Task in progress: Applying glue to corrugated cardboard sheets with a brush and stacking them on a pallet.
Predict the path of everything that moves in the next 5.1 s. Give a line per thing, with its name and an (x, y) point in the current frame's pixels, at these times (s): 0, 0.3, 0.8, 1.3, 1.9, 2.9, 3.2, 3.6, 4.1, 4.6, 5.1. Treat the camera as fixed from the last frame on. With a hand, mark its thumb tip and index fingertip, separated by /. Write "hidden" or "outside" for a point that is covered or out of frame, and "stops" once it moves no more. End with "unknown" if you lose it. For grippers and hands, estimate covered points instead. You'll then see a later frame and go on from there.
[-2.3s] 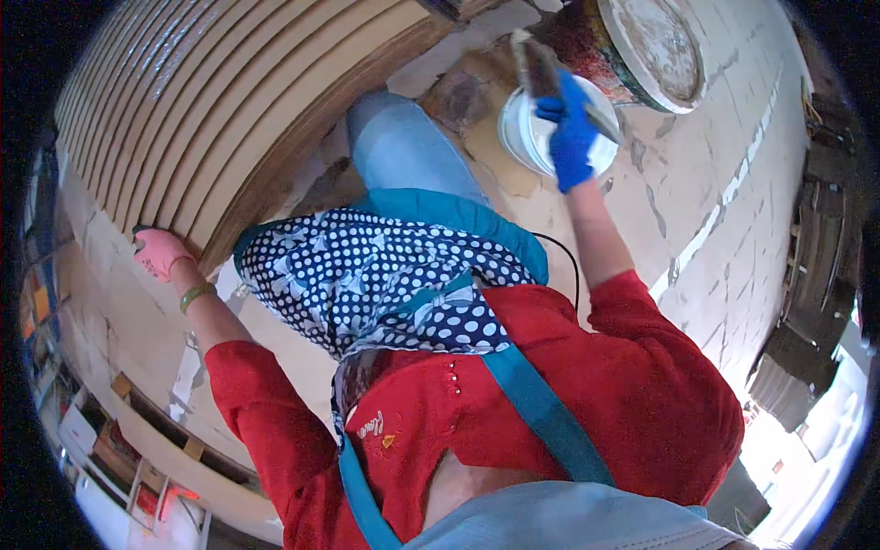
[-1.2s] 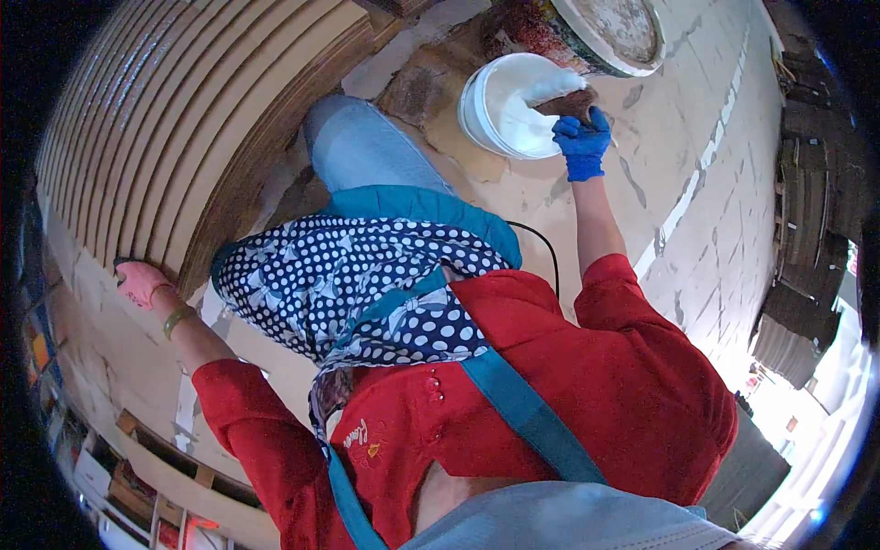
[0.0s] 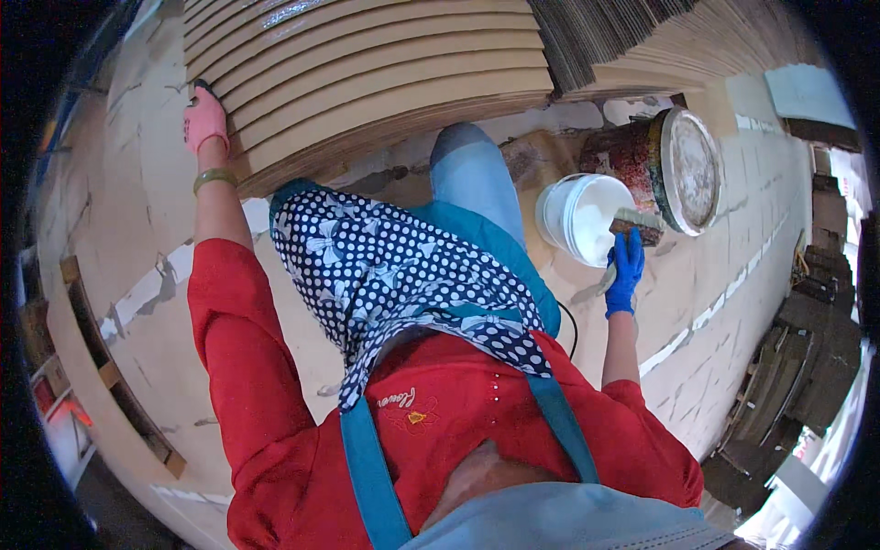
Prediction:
wide wooden-handled glue brush: (631, 236) (637, 190) (387, 25) outside outside (296, 26) outside outside (257, 8) (282, 83) (289, 36)
right hand: (617, 247)/(628, 232) (619, 206)/(635, 189) outside/(401, 5) outside outside (291, 21)/(301, 21) outside outside outside (268, 78)/(281, 75) (259, 10)/(276, 10)

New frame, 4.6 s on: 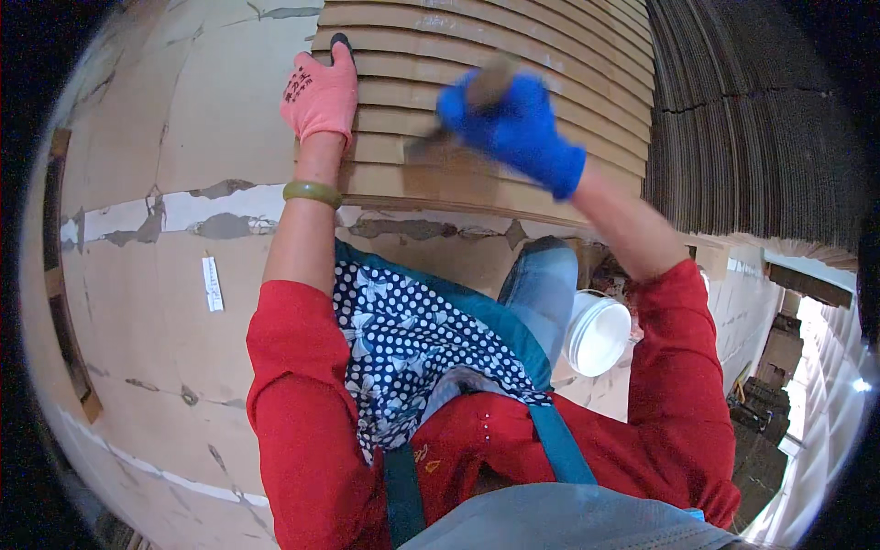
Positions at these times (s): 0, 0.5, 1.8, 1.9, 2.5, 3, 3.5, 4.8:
wide wooden-handled glue brush: (457, 121) (466, 59) (543, 24) (555, 30) (591, 51) (580, 116) (612, 11) (567, 109)
left hand: (341, 45)/(308, 67) (334, 50)/(301, 74) (335, 43)/(294, 60) (337, 41)/(298, 59) (324, 42)/(283, 55) (588, 126)/(575, 76) (636, 6)/outside (579, 98)/(559, 93)
right hand: (446, 105)/(458, 110) (459, 7)/(470, 20) (557, 12)/(559, 34) outside/(579, 12) (631, 26)/(619, 37) (652, 106)/(644, 89) (632, 117)/(626, 128) (629, 115)/(628, 125)

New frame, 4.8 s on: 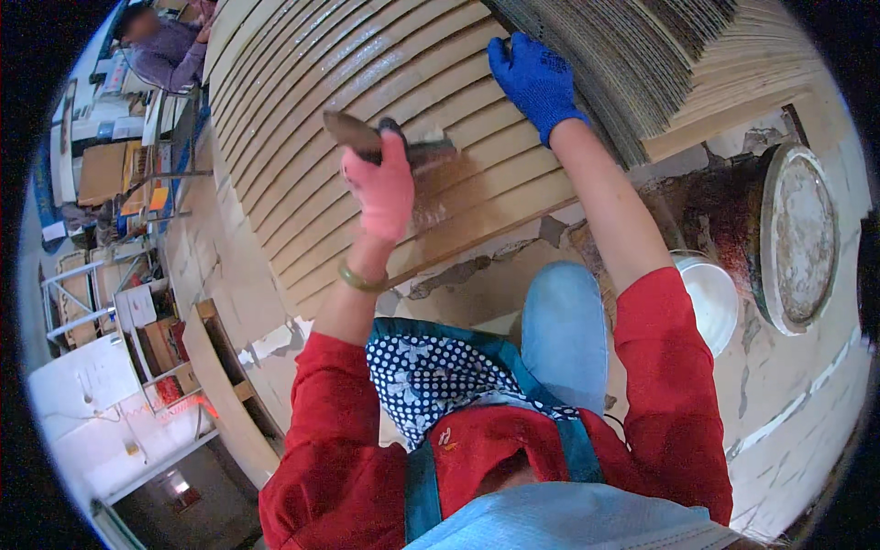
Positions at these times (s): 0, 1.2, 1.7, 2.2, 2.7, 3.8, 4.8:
wide wooden-handled glue brush: (392, 146) (313, 182) (321, 166) (332, 45) (315, 42) (459, 227) (453, 210)
left hand: (382, 131)/(374, 141) (294, 176)/(293, 172) (300, 151)/(300, 162) (330, 37)/(308, 50) (319, 29)/(314, 47) (460, 214)/(448, 219) (448, 203)/(439, 188)
right hand: (498, 45)/(517, 51) (500, 39)/(522, 51) (519, 38)/(539, 53) (499, 33)/(517, 48) (505, 40)/(521, 53) (498, 38)/(520, 50) (493, 37)/(515, 43)

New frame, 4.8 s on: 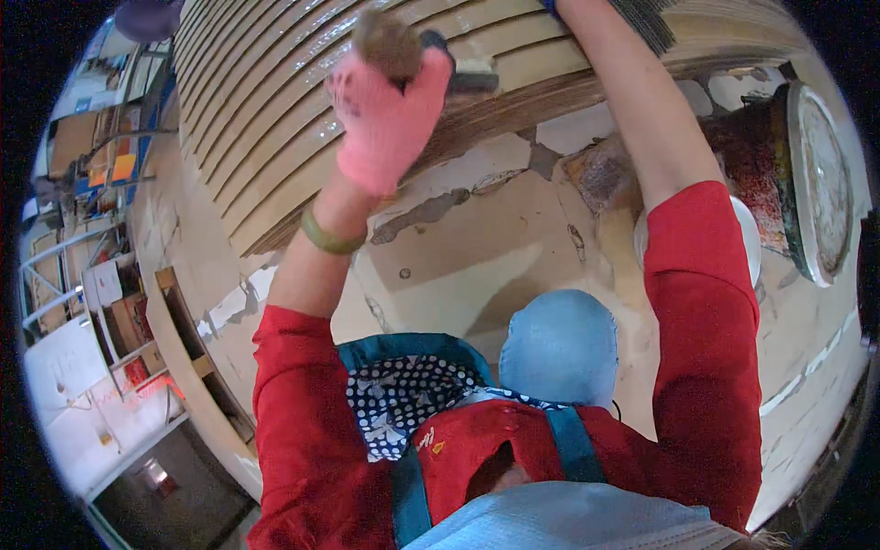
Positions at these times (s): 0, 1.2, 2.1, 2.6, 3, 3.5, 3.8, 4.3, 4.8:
wide wooden-handled glue brush: (426, 69) outside (395, 95) (408, 26) (413, 43) (275, 45) (290, 78) outside (215, 20)
left hand: (420, 57)/(409, 41) outside (398, 58)/(379, 61) (416, 12)/(392, 13) (415, 46)/(392, 45) (274, 30)/(266, 33) (295, 104)/(267, 64) (229, 174)/(242, 156) (234, 170)/(213, 162)
right hand: outside outside outside outside outside outside (260, 98)/(263, 70) outside (196, 12)/(222, 2)

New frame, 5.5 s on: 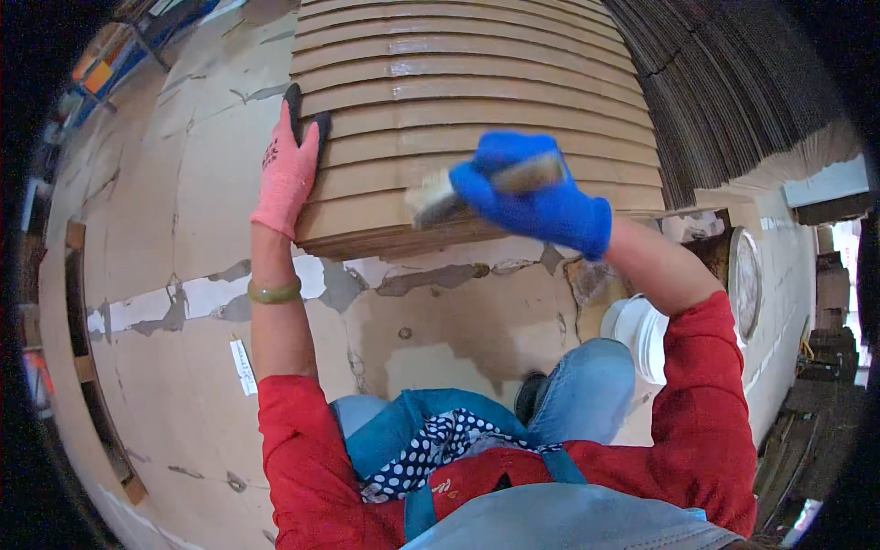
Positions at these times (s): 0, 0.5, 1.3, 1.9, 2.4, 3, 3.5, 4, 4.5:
wide wooden-handled glue brush: (474, 190) (529, 63) (467, 343) (499, 279) (552, 89) (512, 80) (471, 74) (530, 312) (582, 131)
right hand: (469, 149)/(486, 159) (509, 56)/(516, 66) (451, 221)/(465, 223) (501, 200)/(493, 196) (580, 76)/(565, 60) outside (473, 70)/(485, 71) (504, 244)/(491, 231) (558, 97)/(562, 95)

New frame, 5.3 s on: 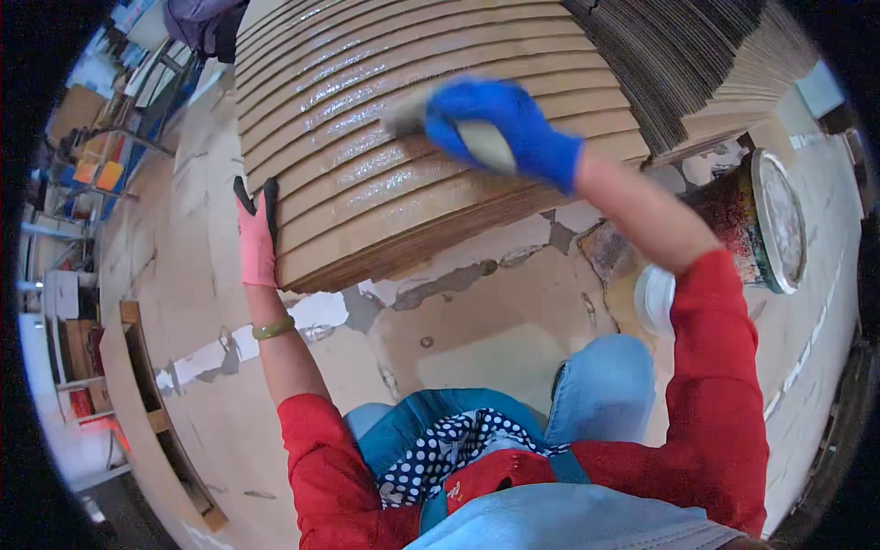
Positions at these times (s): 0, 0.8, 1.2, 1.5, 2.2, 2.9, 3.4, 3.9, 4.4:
wide wooden-handled glue brush: (443, 126) (663, 239) (655, 241) (678, 250) stops
left hand: (266, 184)/(247, 171) (242, 194)/(254, 187) (251, 198)/(260, 193) (253, 192)/(265, 188) (254, 190)/(266, 185) stops
right hand: (447, 110)/(451, 120) (632, 245)/(627, 240) (638, 261)/(634, 257) (628, 246)/(624, 235) (639, 142)/(634, 125) (638, 142)/(633, 127) unknown

